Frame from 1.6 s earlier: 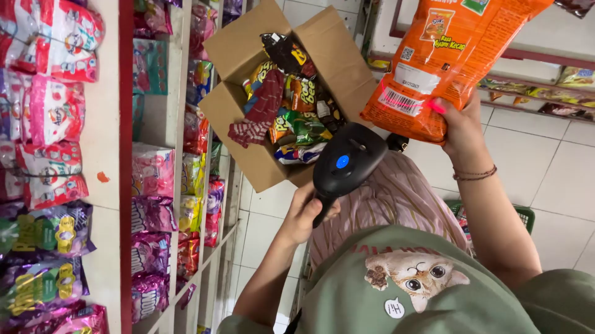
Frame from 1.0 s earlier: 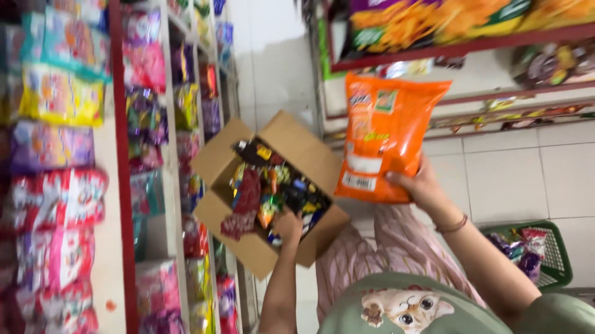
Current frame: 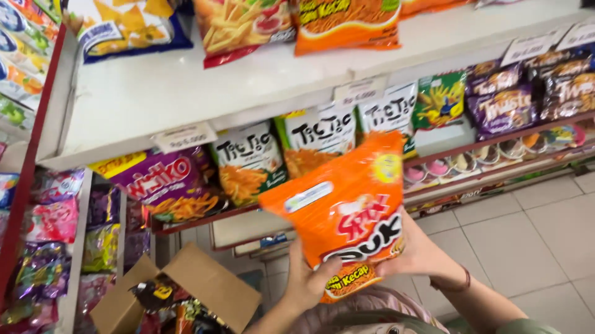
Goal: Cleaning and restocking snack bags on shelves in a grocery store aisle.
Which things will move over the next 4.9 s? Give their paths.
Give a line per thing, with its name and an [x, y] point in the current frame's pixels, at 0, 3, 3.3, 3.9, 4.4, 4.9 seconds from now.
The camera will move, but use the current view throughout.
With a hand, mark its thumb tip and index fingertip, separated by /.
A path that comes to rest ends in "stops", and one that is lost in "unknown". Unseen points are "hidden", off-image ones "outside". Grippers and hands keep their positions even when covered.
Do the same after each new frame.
black barcode scanner: outside outside outside [206, 328] outside hidden
left hand: [336, 260]/[328, 225] [143, 309]/[104, 294] outside outside/[208, 329] outside outside

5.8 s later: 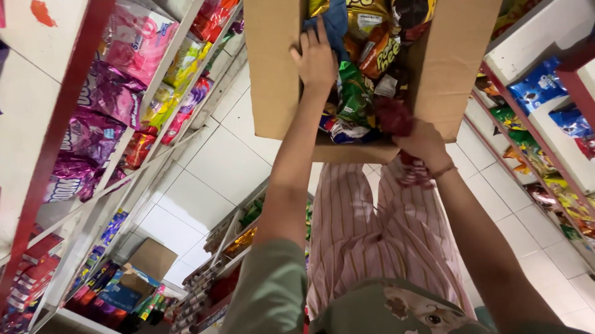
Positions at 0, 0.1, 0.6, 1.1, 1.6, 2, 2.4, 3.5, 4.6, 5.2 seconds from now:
red checked cloth: [402, 135] [397, 136] [353, 58] [323, 51] stops
blue cloth: [333, 26] [336, 28] [306, 47] [289, 104] [305, 119] [454, 173] outside outside outside outside
dark brown Chitato chip bag: [390, 85] [390, 85] [390, 85] [382, 103] [400, 136] [559, 265] outside outside outside outside
left hand: [331, 50]/[319, 19] [325, 43]/[315, 17] [300, 47]/[297, 34] [247, 106]/[268, 92] [291, 133]/[297, 111] [476, 231]/[448, 156] outside outside outside outside
right hand: [396, 133]/[406, 122] [391, 143]/[403, 128] [366, 82]/[375, 51] [394, 88]/[395, 85] [447, 124]/[442, 120] [587, 271]/outside outside outside outside outside

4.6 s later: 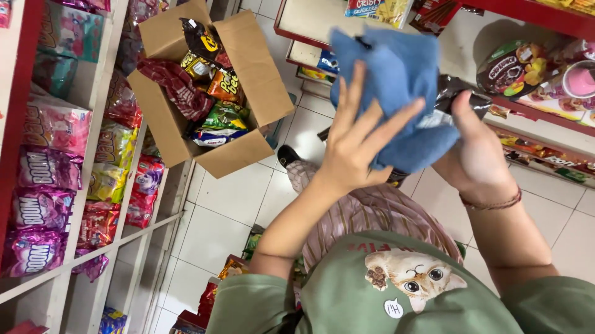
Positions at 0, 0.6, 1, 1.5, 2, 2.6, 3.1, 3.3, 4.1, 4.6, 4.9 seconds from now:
blue cloth: [395, 97] [380, 105] [429, 129] [338, 147] [354, 123] [338, 121] [341, 99] [337, 131] [249, 75] [214, 121] [216, 75]
dark brown Chitato chip bag: [448, 102] [436, 111] [367, 109] [437, 83] [411, 104] [374, 113] [257, 87] [249, 73] [251, 77] [240, 44] [248, 81]
left hand: [408, 160]/[416, 108] [400, 179]/[384, 116] [421, 187]/[443, 143] [347, 182]/[345, 158] [362, 169]/[361, 136] [332, 167]/[318, 117] [293, 150]/[297, 106] [268, 162]/[279, 139] [185, 114]/[145, 52] [151, 140]/[145, 104] [134, 92]/[97, 42]
right hand: [464, 90]/[416, 86] [443, 111]/[424, 88] [469, 79]/[438, 54] [544, 60]/[508, 23] [478, 82]/[431, 57] [371, 119]/[368, 90] [310, 72]/[292, 71] [297, 35]/[272, 34] [237, 70]/[241, 69] [252, 4]/outside [250, 58]/[245, 61]

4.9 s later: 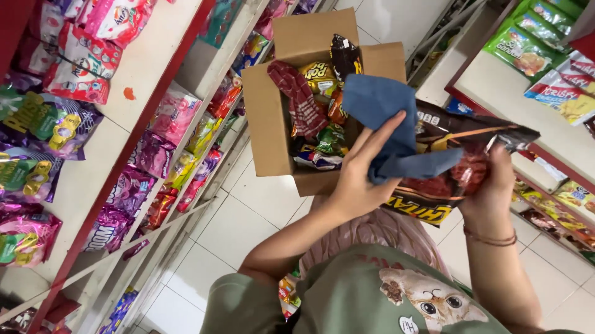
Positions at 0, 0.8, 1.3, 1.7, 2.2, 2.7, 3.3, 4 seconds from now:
red checked cloth: [297, 98] [297, 98] [291, 77] [300, 86] [432, 155] [487, 181] [490, 211] [572, 286]
blue cloth: [395, 128] [357, 140] [350, 148] stops
dark brown Chitato chip bag: [456, 160] [499, 131] [461, 165] [439, 172] [421, 120] [474, 129] [590, 188] outside
left hand: [400, 172]/[399, 121] [359, 162]/[366, 132] [316, 93]/[292, 83] [299, 80]/[282, 79] [424, 197]/[445, 152] [488, 209]/[518, 187] [509, 270]/[514, 233] [574, 308]/[593, 278]
right hand: [494, 152]/[468, 143] [541, 131]/[548, 106] [477, 163]/[491, 151] [450, 170]/[458, 162] [447, 162]/[456, 143] [527, 185]/[520, 155] outside outside/[594, 201]

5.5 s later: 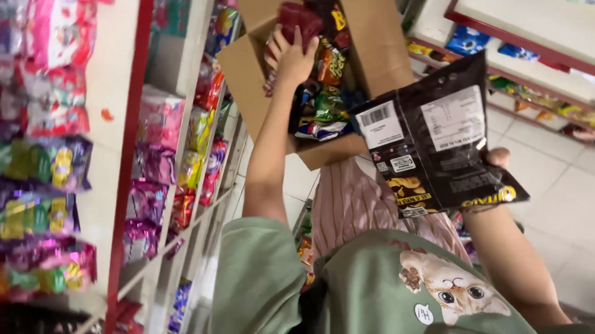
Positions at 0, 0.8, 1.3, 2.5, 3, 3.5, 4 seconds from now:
black barcode scanner: [302, 104] [302, 104] [306, 95] [391, 181] [301, 92] [394, 143] hidden
red checked cloth: [293, 32] [288, 57] stops
dark brown Chitato chip bag: [432, 139] [431, 88] [488, 102] [507, 107] [546, 116] outside outside
left hand: [323, 37]/[313, 29] [353, 99]/[357, 75] [311, 108]/[292, 96] [372, 205]/[379, 162] [310, 109]/[298, 85] [515, 178]/[544, 112] outside
right hand: [479, 137]/[439, 104] [420, 123]/[430, 94] [460, 129]/[486, 104] [499, 122]/[520, 100] [508, 139]/[538, 121] [535, 152]/[570, 141] outside

